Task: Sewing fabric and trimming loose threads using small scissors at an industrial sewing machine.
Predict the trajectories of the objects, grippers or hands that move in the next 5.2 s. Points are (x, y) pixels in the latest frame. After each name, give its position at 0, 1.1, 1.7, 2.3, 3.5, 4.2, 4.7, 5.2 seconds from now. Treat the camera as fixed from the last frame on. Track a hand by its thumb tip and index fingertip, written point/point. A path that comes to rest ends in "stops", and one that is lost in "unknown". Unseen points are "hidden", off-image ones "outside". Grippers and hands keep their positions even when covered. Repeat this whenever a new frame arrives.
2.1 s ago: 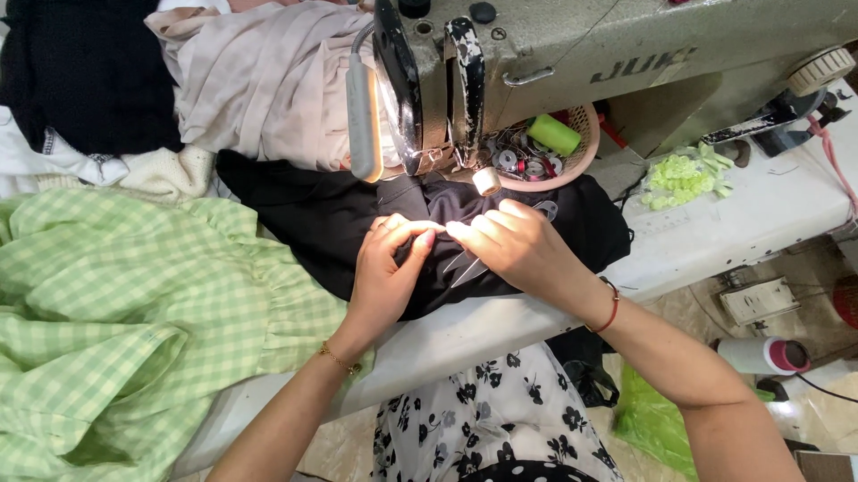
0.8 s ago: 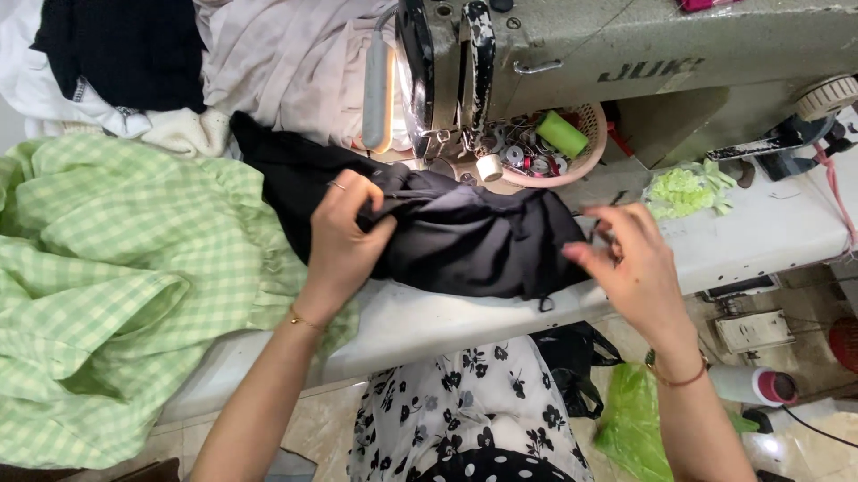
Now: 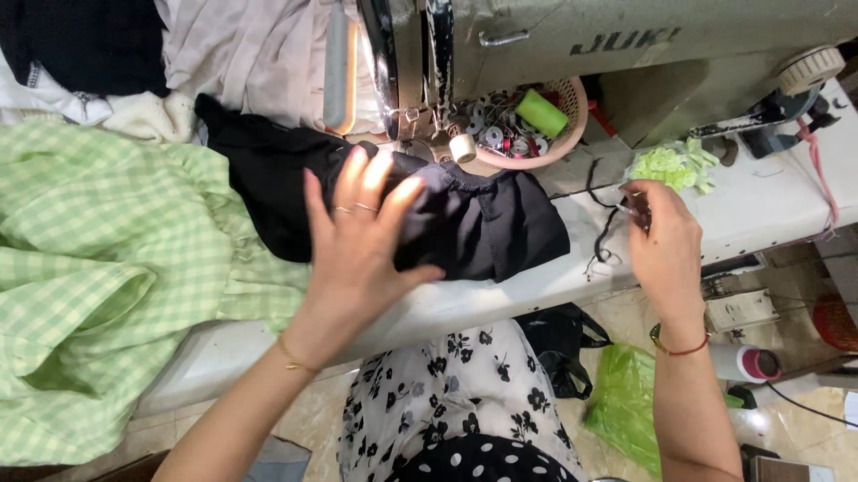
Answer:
black garment with elastic waistband: (416, 208) (161, 212) (172, 215) stops
small thread scissors: (635, 210) (581, 200) (568, 199) (578, 194) (583, 203) (560, 207) (557, 192) (552, 189)
black knit garment: (83, 43) (83, 43) outside (160, 67) (184, 83) stops
sheer white garment: (24, 94) (24, 94) (24, 94) (24, 94) (24, 94) outside outside outside
cream knit cardigan: (150, 118) (150, 118) (150, 118) (150, 118) (150, 118) outside outside outside
left hand: (429, 261)/(408, 180) (130, 226)/(138, 183) outside (75, 53)/(112, 54) outside outside unknown
right hand: (629, 213)/(630, 188) (576, 196)/(580, 181) (564, 199)/(559, 178) (570, 194)/(565, 174) (574, 204)/(567, 185) (553, 207)/(552, 184) (553, 193)/(552, 170) (547, 186)/(546, 166)

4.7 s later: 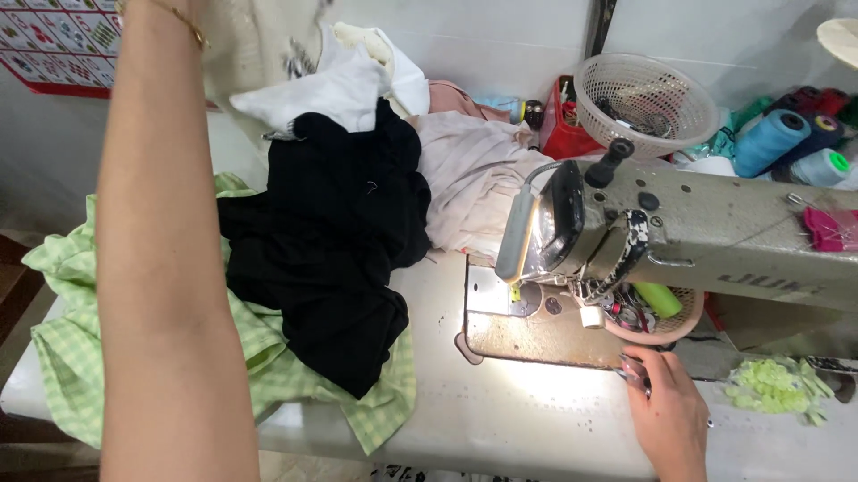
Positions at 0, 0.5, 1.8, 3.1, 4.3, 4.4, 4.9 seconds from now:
small thread scissors: (634, 375) (632, 373) (633, 373) (591, 396) (511, 408) (513, 406) (532, 401)
sheer white garment: (161, 59) (64, 52) (372, 303) (343, 339) (353, 342) (354, 338) (348, 333)
cream knit cardigan: (282, 89) (254, 104) (303, 158) stops
right hand: (629, 373)/(634, 351) (627, 368)/(632, 349) (631, 372)/(634, 354) (581, 374)/(579, 359) (510, 414)/(494, 367) (518, 416)/(502, 380) (536, 413)/(520, 367)

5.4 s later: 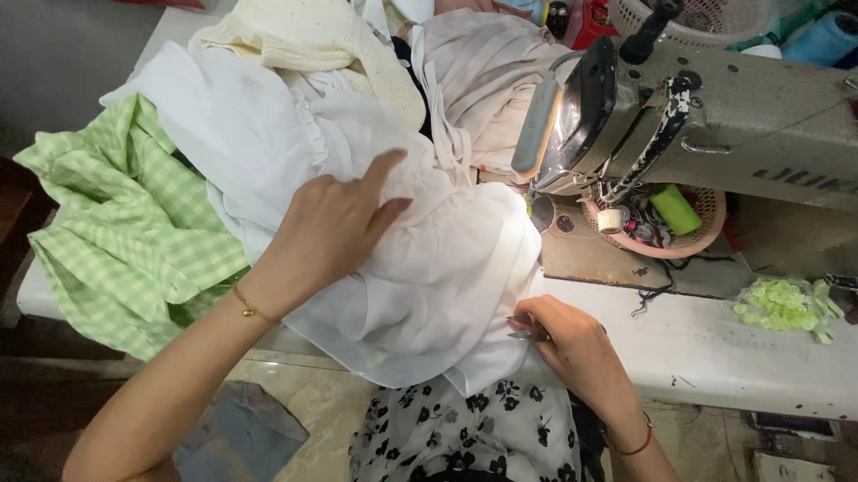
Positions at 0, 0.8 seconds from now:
small thread scissors: (528, 332) (663, 313)
sheer white garment: (375, 228) (394, 222)
left hand: (406, 210)/(391, 163) (404, 237)/(399, 228)
right hand: (529, 336)/(521, 312) (651, 289)/(645, 292)

